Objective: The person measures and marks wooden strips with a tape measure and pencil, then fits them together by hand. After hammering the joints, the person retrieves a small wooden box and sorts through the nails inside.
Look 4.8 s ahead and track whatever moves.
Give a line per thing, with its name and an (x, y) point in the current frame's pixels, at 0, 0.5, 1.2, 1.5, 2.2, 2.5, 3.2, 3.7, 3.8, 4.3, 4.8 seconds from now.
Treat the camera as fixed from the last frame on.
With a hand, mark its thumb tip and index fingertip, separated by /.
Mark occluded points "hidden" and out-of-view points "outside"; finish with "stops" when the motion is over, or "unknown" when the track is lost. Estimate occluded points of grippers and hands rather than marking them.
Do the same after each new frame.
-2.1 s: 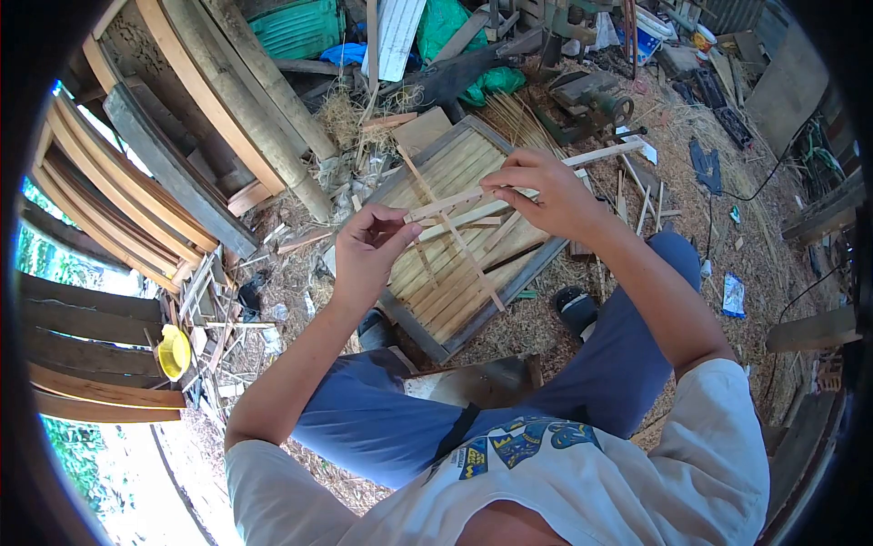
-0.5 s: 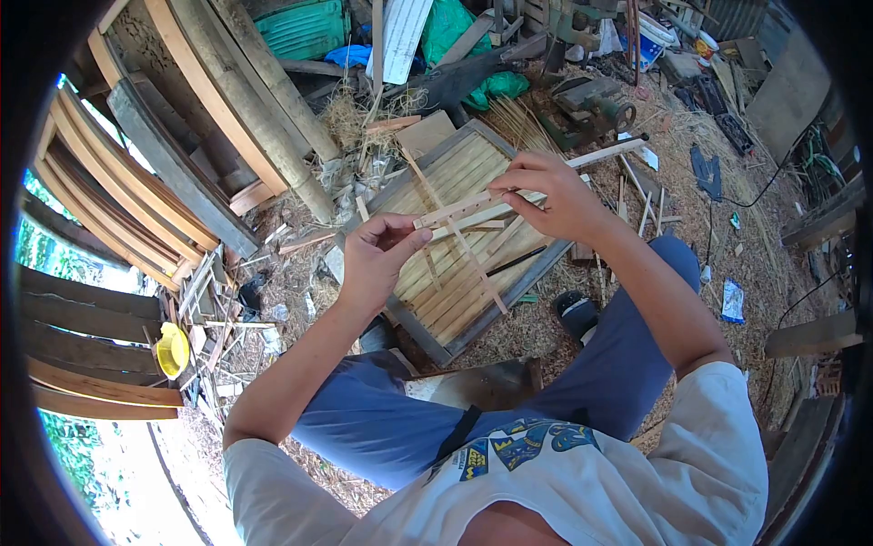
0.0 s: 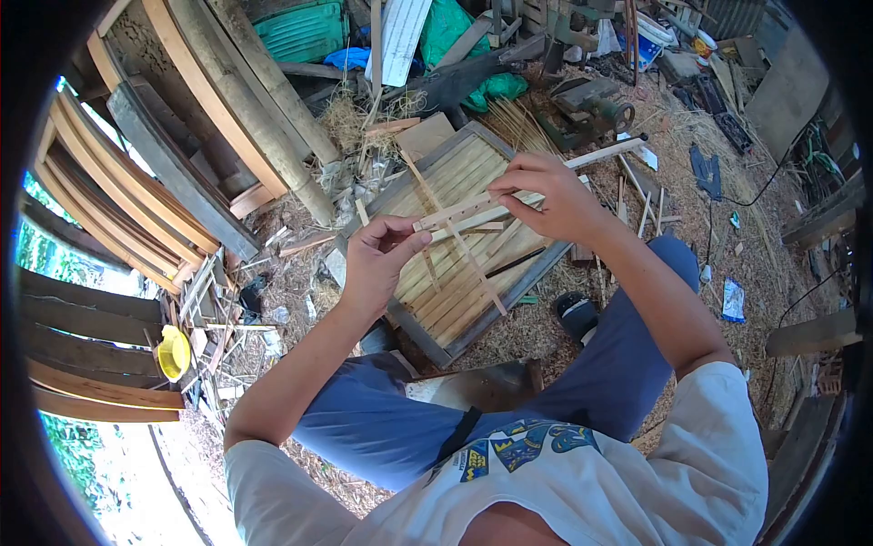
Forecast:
long wooden strip with drilled holes: (518, 186) (517, 186) (518, 184) (519, 182) (503, 199) (496, 195) (533, 220) (471, 252) (465, 252) (544, 275) (628, 315)
short wooden strip: hidden hidden hidden hidden (452, 216) (453, 211) (482, 218) (387, 260) (387, 266) hidden hidden
left hand: (424, 237)/(418, 226) (426, 235)/(417, 226) (424, 234)/(415, 229) (422, 231)/(414, 223) (417, 235)/(405, 225) (419, 224)/(408, 214) (436, 224)/(430, 212) (393, 215)/(386, 211) (392, 218)/(388, 213) (513, 262)/(503, 251) (659, 298)/(652, 288)
right hand: (504, 200)/(497, 192) (503, 201)/(496, 192) (502, 199)/(495, 191) (505, 197)/(495, 186) (500, 210)/(491, 200) (499, 210)/(485, 195) (541, 234)/(526, 209) (527, 259)/(516, 227) (510, 272)/(508, 241) (561, 294)/(564, 280) (616, 316)/(615, 305)

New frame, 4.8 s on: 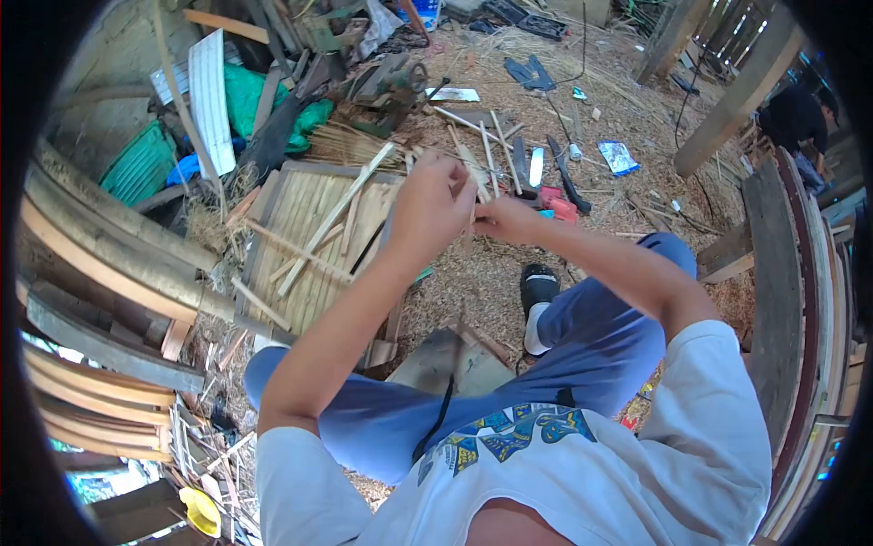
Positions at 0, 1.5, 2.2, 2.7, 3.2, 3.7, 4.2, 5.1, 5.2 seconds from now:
long wooden strip with drilled holes: (472, 221) (473, 257) (475, 234) (468, 228) (463, 226) (460, 230) (457, 206) (312, 293) (307, 315)
hammer with wooden handle: hidden (469, 127) (469, 127) (469, 127) (469, 127) (481, 137) (506, 78) (377, 177) (353, 189)
left hand: (469, 186)/(457, 184) (484, 261)/(477, 255) (477, 234)/(470, 229) (466, 222)/(459, 219) (463, 217)/(455, 214) (466, 222)/(458, 220) (470, 200)/(455, 197) (196, 233)/(209, 232) (188, 266)/(200, 263)
right hand: (475, 231)/(470, 224) (494, 279)/(477, 269) (508, 255)/(503, 249) (491, 212)/(488, 211) (484, 203)/(485, 202) (493, 159)/(491, 168) (519, 139)/(517, 143) (403, 208)/(416, 200) (386, 218)/(395, 205)

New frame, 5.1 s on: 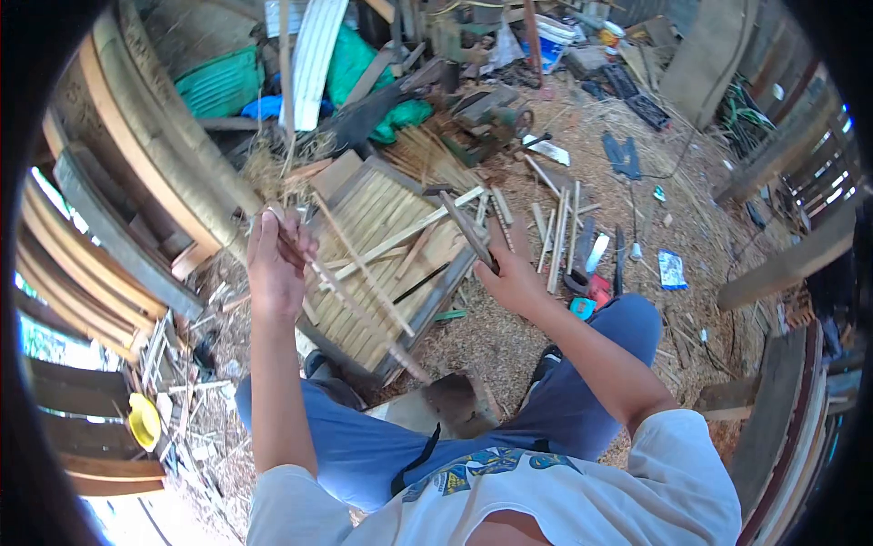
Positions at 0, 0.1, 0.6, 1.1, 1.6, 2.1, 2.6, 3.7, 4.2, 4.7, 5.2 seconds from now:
long wooden strip with drilled holes: (357, 308) (342, 324) (356, 290) (388, 181) (393, 199) (393, 199) (393, 199) hidden hidden hidden hidden
short wooden strip: hidden (287, 281) (292, 289) (316, 274) (322, 253) (446, 79) outside outside outside outside outside
hammer with wooden handle: (467, 229) (438, 228) (389, 225) (406, 239) (406, 239) (406, 239) hidden hidden hidden hidden hidden
left hand: (266, 212)/(281, 218) (244, 237)/(258, 240) (231, 276)/(238, 268) (264, 244)/(279, 234) (302, 224)/(313, 221) (407, 77)/(406, 89) outside outside outside outside outside
right hand: (477, 267)/(491, 263) (457, 268)/(469, 258) (405, 245)/(405, 224) (453, 221)/(451, 216) (451, 231)/(452, 212) (672, 192)/(663, 182) (848, 208)/(838, 209) outside outside outside outside

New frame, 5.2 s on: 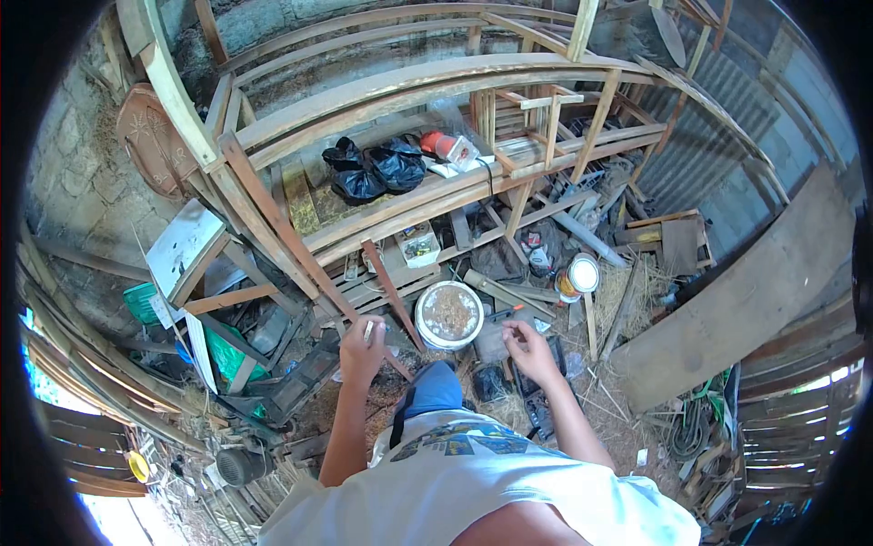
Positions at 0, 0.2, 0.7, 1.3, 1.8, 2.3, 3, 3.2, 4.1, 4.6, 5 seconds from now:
short wooden strip: (368, 332) (365, 269) (332, 221) (311, 223) (357, 193) (373, 186) (332, 207) (327, 221) (360, 205) (351, 221) (371, 233)
orange power trimmer: (447, 147) (447, 147) (447, 147) (447, 147) (447, 147) (447, 147) (447, 147) (447, 147) (437, 149) (418, 156) (417, 157)
left hand: (381, 326)/(377, 322) (373, 262)/(367, 254) (352, 197)/(349, 179) (328, 194)/(328, 188) (354, 193)/(360, 175) (370, 189)/(379, 172) (352, 188)/(346, 167) (350, 197)/(350, 188) (371, 194)/(370, 191) (362, 208)/(362, 208) (366, 215)/(377, 217)
right hand: (506, 338)/(507, 327) (476, 287)/(476, 274) (387, 182)/(382, 172) (383, 173)/(389, 150) (393, 204)/(385, 197) (407, 191)/(403, 176) (416, 151)/(421, 127) (379, 162)/(371, 143) (434, 161)/(447, 136) (422, 191)/(413, 173) (484, 236)/(483, 226)

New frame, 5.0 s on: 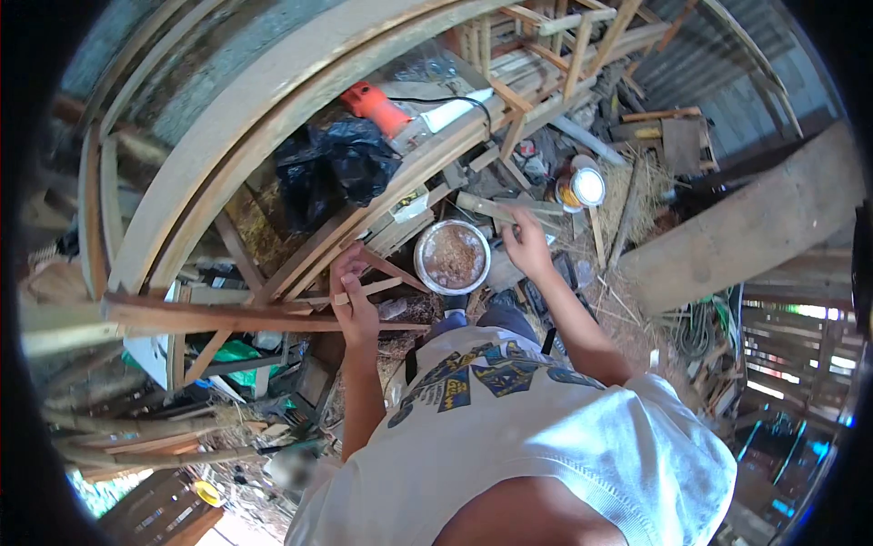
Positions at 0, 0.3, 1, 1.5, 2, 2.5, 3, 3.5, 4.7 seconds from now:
short wooden strip: (363, 291) (454, 273) (585, 433) (558, 456) (515, 443) (550, 487) outside outside (654, 521)
left hand: (347, 271)/(360, 254) (438, 246)/(449, 264) (577, 416)/(575, 410) (557, 448)/(557, 443) (494, 432)/(496, 426) (549, 473)/(548, 465) (554, 535)/(558, 532) (590, 536)/(586, 533) (672, 503)/(670, 502)
right hand: (505, 224)/(502, 209) (549, 292)/(551, 281) (579, 456)/(581, 451) (555, 476)/(559, 466) (533, 462)/(532, 451) (548, 504)/(549, 495) outside outside (635, 539)/(635, 540)

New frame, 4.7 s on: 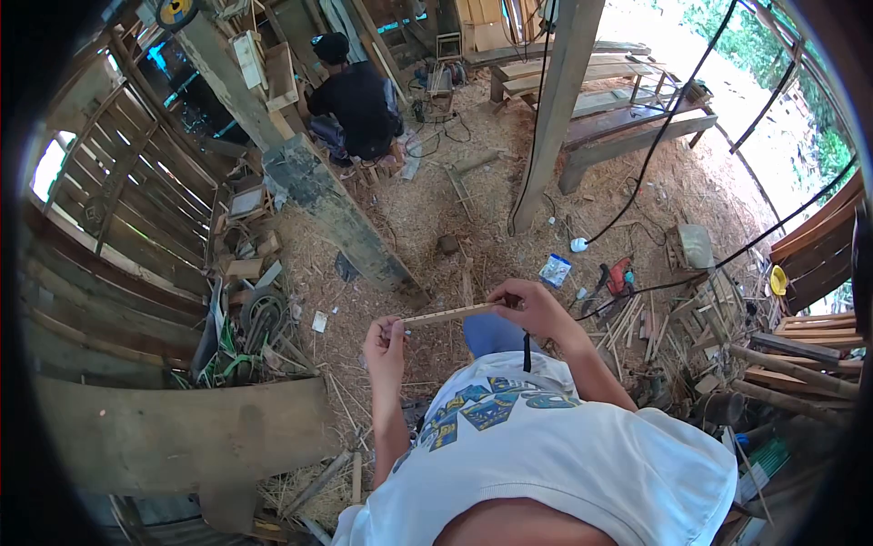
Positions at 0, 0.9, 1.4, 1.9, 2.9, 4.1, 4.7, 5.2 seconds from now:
short wooden strip: (445, 315) (441, 128) (453, 72) (448, 46) (421, 4) outside outside outside
left hand: (397, 322)/(399, 322) (412, 136)/(412, 139) (435, 64)/(435, 68) (431, 50)/(430, 52) (414, 2)/(412, 4) outside outside outside
right hand: (496, 311)/(493, 300) (474, 115)/(474, 117) (474, 79)/(474, 79) (461, 41)/(463, 41) (485, 7)/(486, 8) outside outside outside

